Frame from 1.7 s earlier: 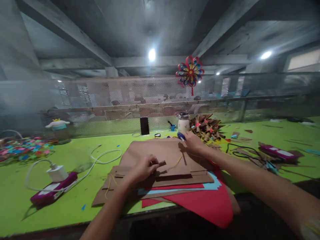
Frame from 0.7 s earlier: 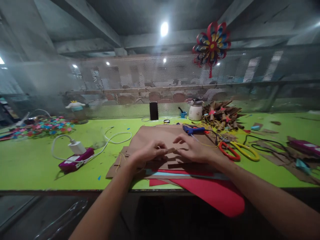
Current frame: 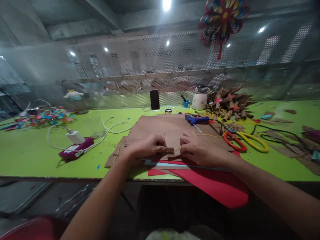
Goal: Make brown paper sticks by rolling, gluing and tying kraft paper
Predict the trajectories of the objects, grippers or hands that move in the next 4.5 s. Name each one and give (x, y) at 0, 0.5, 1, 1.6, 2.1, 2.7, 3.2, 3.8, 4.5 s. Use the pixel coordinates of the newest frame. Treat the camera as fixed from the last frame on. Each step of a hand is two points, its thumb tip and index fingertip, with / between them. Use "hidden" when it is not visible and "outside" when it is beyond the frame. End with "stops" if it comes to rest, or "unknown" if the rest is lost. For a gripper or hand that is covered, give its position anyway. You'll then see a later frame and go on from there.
rolled brown kraft paper strip: (171, 152) (173, 153) (172, 153) (172, 153) (170, 154) (170, 153) (182, 152) (184, 151) (176, 154)
yellow string: (214, 138) (210, 137) (210, 137) (210, 137) (208, 137) (210, 137) (212, 143) (214, 150) hidden
right hand: (183, 154)/(183, 158) (182, 151)/(184, 157) (181, 150)/(181, 154) (180, 149)/(181, 153) (172, 150)/(173, 153) (173, 150)/(171, 146) (202, 154)/(195, 147) (217, 142)/(218, 142) (179, 151)/(171, 143)

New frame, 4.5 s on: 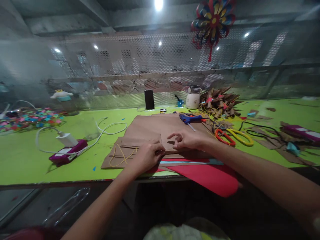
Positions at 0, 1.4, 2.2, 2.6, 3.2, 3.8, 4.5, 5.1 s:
rolled brown kraft paper strip: (173, 152) (168, 152) (172, 149) (173, 147) (173, 146) stops
left hand: (165, 152)/(165, 154) (165, 150)/(164, 152) (168, 150)/(163, 153) (166, 147)/(165, 150) (166, 146)/(164, 151) (165, 144)/(165, 150) (165, 145)/(163, 151) (167, 148)/(166, 149)
right hand: (175, 149)/(167, 141) (171, 148)/(171, 152) (182, 146)/(181, 151) (182, 144)/(181, 146) (185, 144)/(181, 144) (184, 142)/(184, 145) (187, 145)/(183, 145) (185, 142)/(185, 146)

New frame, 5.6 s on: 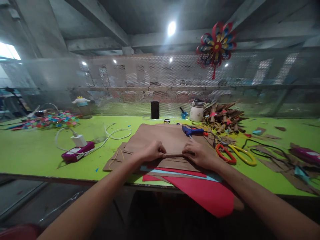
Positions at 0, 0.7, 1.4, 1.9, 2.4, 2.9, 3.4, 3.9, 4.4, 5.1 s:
left hand: (166, 156)/(166, 156) (166, 154)/(164, 156) (166, 151)/(164, 154) (163, 149)/(164, 151) (165, 153)/(162, 155) (165, 153)/(162, 154) (165, 153)/(166, 154) (165, 151)/(166, 151) (166, 150)/(162, 155) (168, 148)/(166, 151)
right hand: (185, 153)/(183, 155) (183, 153)/(182, 154) (181, 150)/(180, 152) (181, 153)/(180, 153) (183, 151)/(179, 138) (184, 152)/(179, 141) (185, 151)/(179, 146) (183, 152)/(178, 147) (184, 150)/(178, 148) (183, 150)/(180, 145)

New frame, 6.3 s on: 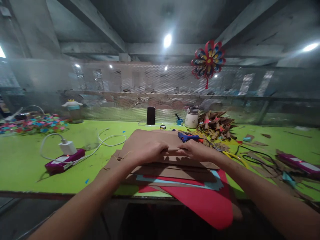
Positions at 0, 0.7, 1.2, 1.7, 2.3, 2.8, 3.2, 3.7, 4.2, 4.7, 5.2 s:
rolled brown kraft paper strip: (173, 149) (177, 154) (178, 155) (177, 148) (175, 145) (177, 145) (176, 144) (175, 140) (172, 139) (174, 140) (173, 142)
yellow string: hidden hidden hidden hidden hidden hidden hidden (204, 141) (207, 140) (208, 141) (196, 150)
left hand: (167, 153)/(164, 156) (173, 155)/(172, 161) (171, 159)/(175, 158) (171, 155)/(172, 159) (172, 152)/(173, 157) (173, 152)/(173, 157) (172, 151)/(172, 156) (170, 148)/(170, 152) (168, 147)/(167, 150) (169, 147)/(168, 150) (167, 149)/(165, 155)
right hand: (179, 152)/(182, 156) (184, 155)/(186, 158) (187, 153)/(188, 159) (186, 140)/(183, 144) (185, 140)/(183, 131) (186, 144)/(182, 135) (187, 140)/(183, 133) (201, 125)/(202, 124) (209, 120)/(210, 124) (207, 123)/(208, 124) (194, 134)/(192, 130)

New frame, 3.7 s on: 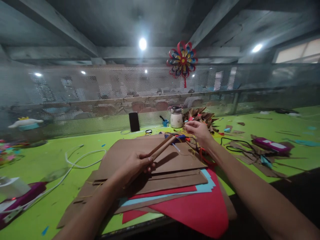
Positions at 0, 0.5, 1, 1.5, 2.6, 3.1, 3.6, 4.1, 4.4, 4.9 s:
blue hot glue gun: (175, 139) (175, 139) (175, 139) (171, 139) (159, 153) (162, 160) (161, 160) (160, 159) (164, 153) (168, 145)
rolled brown kraft paper strip: (161, 147) (157, 147) (159, 148) (159, 150) (153, 156) (155, 152) (154, 149) (154, 148) stops
yellow string: (190, 144) (193, 142) (194, 142) (183, 152) stops
left hand: (156, 159)/(157, 162) (154, 157)/(154, 161) (155, 157)/(155, 161) (154, 160)/(153, 166) (149, 165)/(151, 167) (151, 163)/(156, 162) (152, 161)/(156, 159) (151, 162)/(154, 159) stops
right hand: (184, 126)/(186, 125) (192, 120)/(193, 123) (191, 123)/(192, 123) (181, 135)/(178, 132) (176, 145)/(174, 152) (171, 160)/(175, 163) (171, 161)/(171, 162) (171, 159)/(172, 161) (175, 154)/(176, 157) (179, 146)/(181, 150)

